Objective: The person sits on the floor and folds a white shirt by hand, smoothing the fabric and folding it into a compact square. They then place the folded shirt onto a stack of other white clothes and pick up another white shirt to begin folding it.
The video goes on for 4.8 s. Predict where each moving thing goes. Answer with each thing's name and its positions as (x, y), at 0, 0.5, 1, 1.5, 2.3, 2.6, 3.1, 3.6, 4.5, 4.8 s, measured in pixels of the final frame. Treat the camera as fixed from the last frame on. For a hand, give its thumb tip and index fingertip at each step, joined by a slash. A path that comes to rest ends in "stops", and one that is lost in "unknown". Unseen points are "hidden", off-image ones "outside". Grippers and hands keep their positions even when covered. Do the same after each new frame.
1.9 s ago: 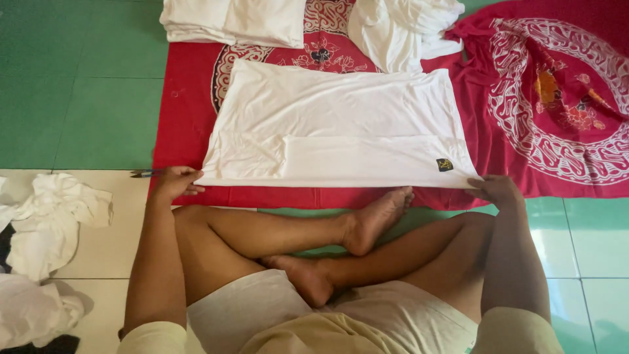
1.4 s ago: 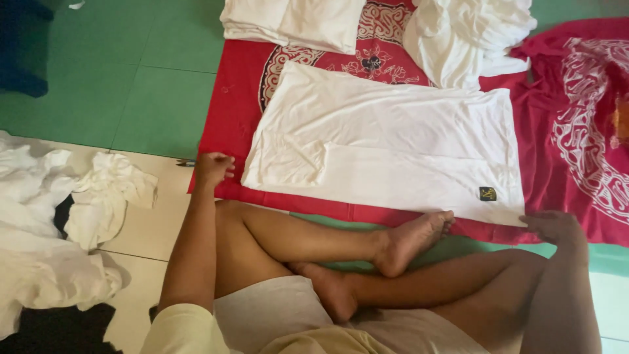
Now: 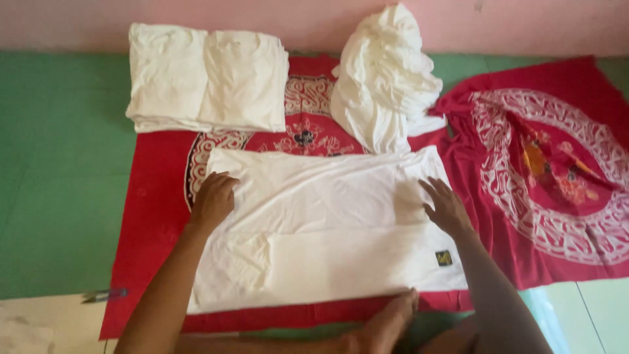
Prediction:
white T-shirt with small black label: (326, 228) (333, 220) (332, 250) (319, 261) (291, 255) (283, 254) (281, 260) (282, 258) (320, 254) (325, 254)
left hand: (233, 188)/(240, 183) (238, 162)/(242, 156) (215, 254)/(223, 251) (210, 296)/(207, 293) (183, 231)/(189, 225) (184, 226)/(190, 218) (183, 223)/(178, 220) (178, 224)/(184, 220) (236, 270)/(233, 253) (221, 291)/(218, 285)
right hand: (424, 206)/(418, 181) (414, 162)/(410, 146) (449, 217)/(447, 220) (446, 264)/(446, 255) (187, 240)/(197, 228) (191, 228)/(200, 227) (179, 245)/(180, 228) (189, 242)/(187, 238) (411, 259)/(408, 241) (451, 266)/(442, 253)

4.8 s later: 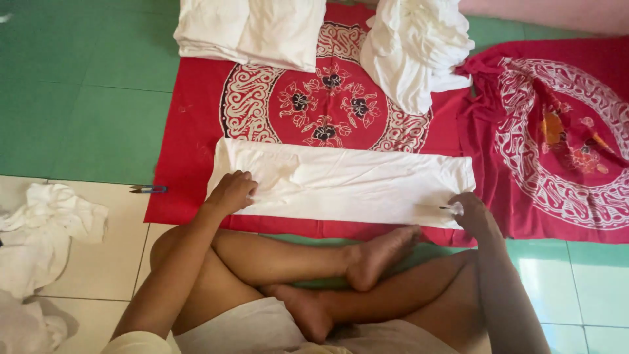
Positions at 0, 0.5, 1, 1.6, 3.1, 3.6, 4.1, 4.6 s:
left hand: (251, 202)/(249, 196) (238, 203)/(240, 203) (247, 207)/(246, 204) (243, 209)/(241, 205) (239, 217)/(241, 210) (234, 141)/(260, 160) (247, 165)/(238, 167) (274, 186)/(264, 153)
right hand: (455, 215)/(449, 202) (477, 210)/(472, 206) (476, 209)/(473, 202) (482, 216)/(476, 212) (286, 225)/(280, 215) (297, 165)/(297, 156) (293, 162)/(299, 142) (357, 183)/(366, 157)

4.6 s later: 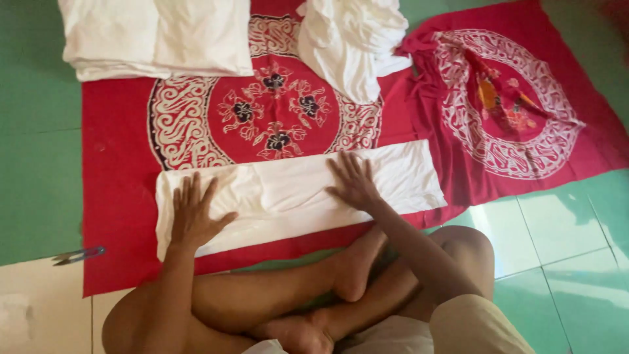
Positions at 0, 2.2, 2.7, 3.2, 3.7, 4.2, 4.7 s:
left hand: (236, 214)/(215, 179) (233, 213)/(203, 177) (235, 215)/(206, 180) (234, 216)/(205, 179) (242, 211)/(203, 174) (248, 211)/(206, 174) (245, 212)/(210, 182)

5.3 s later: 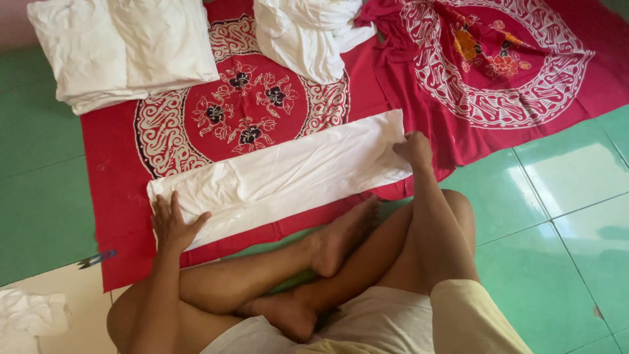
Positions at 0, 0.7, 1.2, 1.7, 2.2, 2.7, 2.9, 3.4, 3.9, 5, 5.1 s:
white T-shirt with small black label: (285, 178) (271, 186) (260, 194) (260, 194) (260, 194) (260, 194) (260, 194) (260, 194) (258, 196) (214, 202) (214, 203)
left hand: (210, 213)/(174, 192) (318, 139)/(332, 145) (343, 164)/(329, 143) (338, 176)/(319, 153) (349, 185)/(326, 144) (346, 186)/(324, 144) (344, 186)/(322, 143) (345, 187)/(322, 145) (364, 194)/(371, 192) (167, 238)/(165, 244) (159, 243)/(159, 246)
right hand: (395, 148)/(401, 144) (375, 147)/(374, 106) (367, 139)/(362, 123) (357, 155)/(350, 131) (332, 142)/(335, 136) (339, 132)/(335, 113) (344, 186)/(321, 144) (371, 186)/(356, 130) (366, 151)/(344, 142) (188, 167)/(196, 161) (165, 177)/(174, 169)

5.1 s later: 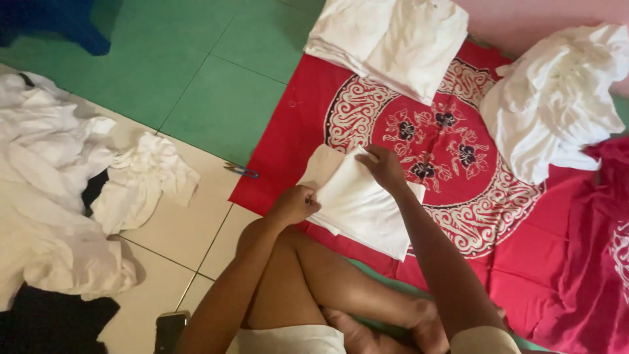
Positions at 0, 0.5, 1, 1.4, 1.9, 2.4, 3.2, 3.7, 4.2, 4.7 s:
white T-shirt with small black label: (362, 202) (354, 196) (354, 203) (370, 213) (461, 180) (432, 217) (422, 216) stops
left hand: (318, 207)/(313, 208) (292, 203)/(291, 197) (297, 202)/(293, 192) (325, 198)/(324, 191) (421, 148)/(430, 141) (381, 237)/(387, 234) (388, 224)/(385, 218) (405, 227)/(388, 202) (410, 253)/(432, 240) (421, 231)/(433, 223)
right hand: (355, 156)/(361, 154) (320, 148)/(327, 142) (339, 163)/(339, 151) (417, 203)/(417, 191) (537, 186)/(539, 177) (460, 273)/(462, 264) (446, 250)/(454, 248) (450, 250)/(456, 243) (454, 253)/(454, 245) (470, 254)/(464, 247)

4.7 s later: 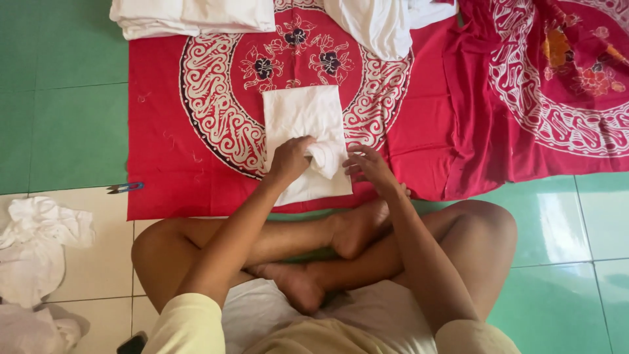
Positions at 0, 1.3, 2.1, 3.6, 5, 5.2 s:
white T-shirt with small black label: (307, 143) (305, 131) (300, 131) (300, 142) (298, 137) (299, 134)
left hand: (310, 156)/(317, 143) (291, 89)/(293, 83) (306, 179)/(322, 141) (281, 180)/(272, 176) (287, 159)/(282, 152) (289, 156)/(285, 148)
right hand: (350, 155)/(348, 151) (298, 142)/(297, 128) (363, 133)/(338, 147) (335, 179)/(345, 177) (317, 167)/(317, 179) (321, 155)/(320, 162)

